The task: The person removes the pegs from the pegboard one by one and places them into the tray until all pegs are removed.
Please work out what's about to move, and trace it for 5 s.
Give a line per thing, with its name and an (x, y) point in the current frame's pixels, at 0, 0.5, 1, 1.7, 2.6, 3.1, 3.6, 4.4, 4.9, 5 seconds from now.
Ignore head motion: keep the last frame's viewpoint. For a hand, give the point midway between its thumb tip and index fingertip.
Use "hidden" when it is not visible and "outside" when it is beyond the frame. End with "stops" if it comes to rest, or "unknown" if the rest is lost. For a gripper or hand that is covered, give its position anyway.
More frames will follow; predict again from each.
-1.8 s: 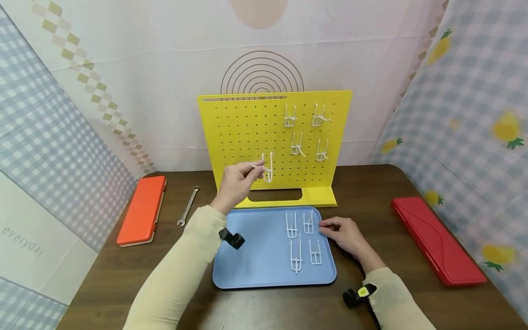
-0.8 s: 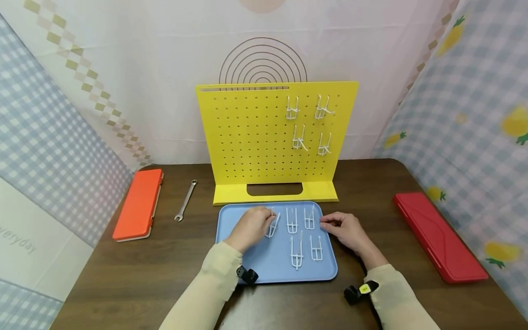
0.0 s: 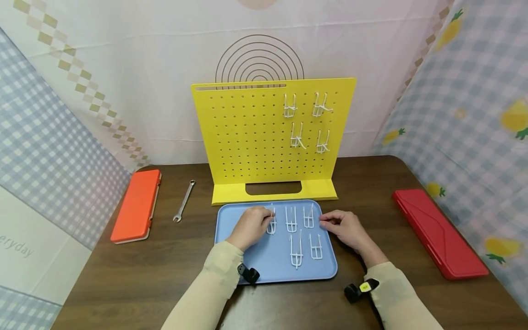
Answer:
white wire peg hook: (296, 138) (296, 138) (296, 138) (296, 138) (298, 137) (297, 137) (297, 138) (299, 163) (284, 218) (280, 224)
left hand: (276, 217) (276, 216) (276, 217) (278, 178) (306, 148) (307, 147) (307, 146) (300, 175) (279, 219) (278, 225)

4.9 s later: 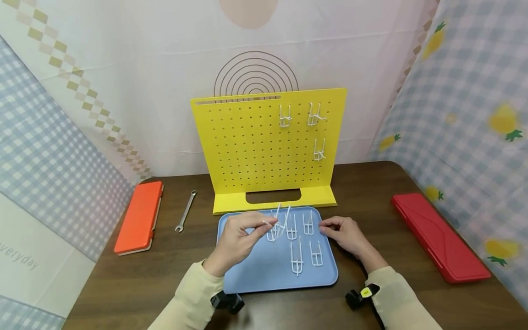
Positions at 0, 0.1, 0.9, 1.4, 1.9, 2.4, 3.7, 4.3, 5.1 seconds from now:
white wire peg hook: (280, 223) (277, 229) (270, 263) (273, 264) stops
left hand: (276, 224) (275, 230) (277, 250) (280, 254) (281, 255) (283, 255) (273, 215) (283, 134) (296, 122)

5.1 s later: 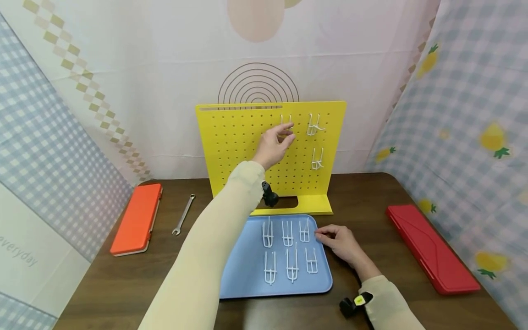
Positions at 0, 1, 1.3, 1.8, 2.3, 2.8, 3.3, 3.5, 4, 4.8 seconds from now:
white wire peg hook: (285, 126) (275, 160) (254, 201) (249, 227) (247, 234) stops
left hand: (296, 130) (275, 158) (257, 197) (253, 219) (252, 225) (254, 228) (254, 227) (253, 226) (223, 235) (221, 251)

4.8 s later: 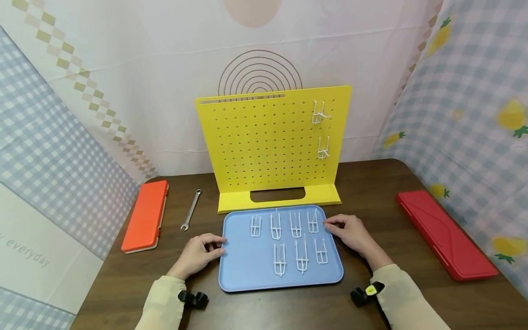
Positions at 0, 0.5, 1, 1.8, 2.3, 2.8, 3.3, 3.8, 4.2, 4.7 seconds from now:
white wire peg hook: (323, 150) (323, 150) (323, 150) (323, 151) (323, 150) (324, 150) (326, 151) (308, 186) (260, 242) (255, 260)
right hand: (325, 223) (326, 221) (333, 174) (325, 155) (324, 154) (326, 154) (330, 153) (309, 178) (262, 235) (255, 253)

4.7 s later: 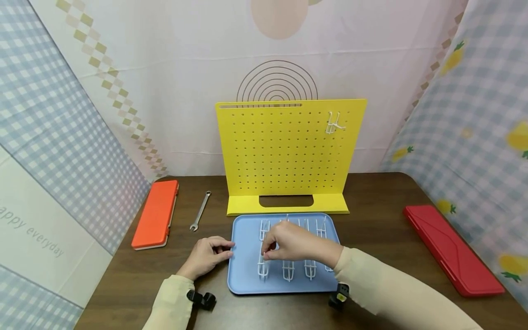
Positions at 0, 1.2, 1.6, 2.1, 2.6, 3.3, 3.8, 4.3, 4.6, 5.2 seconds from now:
white wire peg hook: (333, 125) (333, 125) (333, 125) (333, 125) (333, 125) (333, 125) (333, 125) (334, 123) (326, 132) (272, 191)
right hand: (265, 258) (267, 259) (266, 258) (266, 258) (296, 183) (340, 128) (338, 126) (341, 125) (331, 134) (272, 183)

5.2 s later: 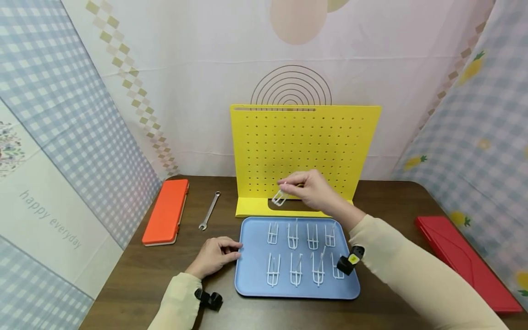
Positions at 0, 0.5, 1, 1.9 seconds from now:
white wire peg hook: (281, 195) (256, 221) (253, 243) (253, 250)
right hand: (281, 187) (256, 215) (252, 237) (255, 243)

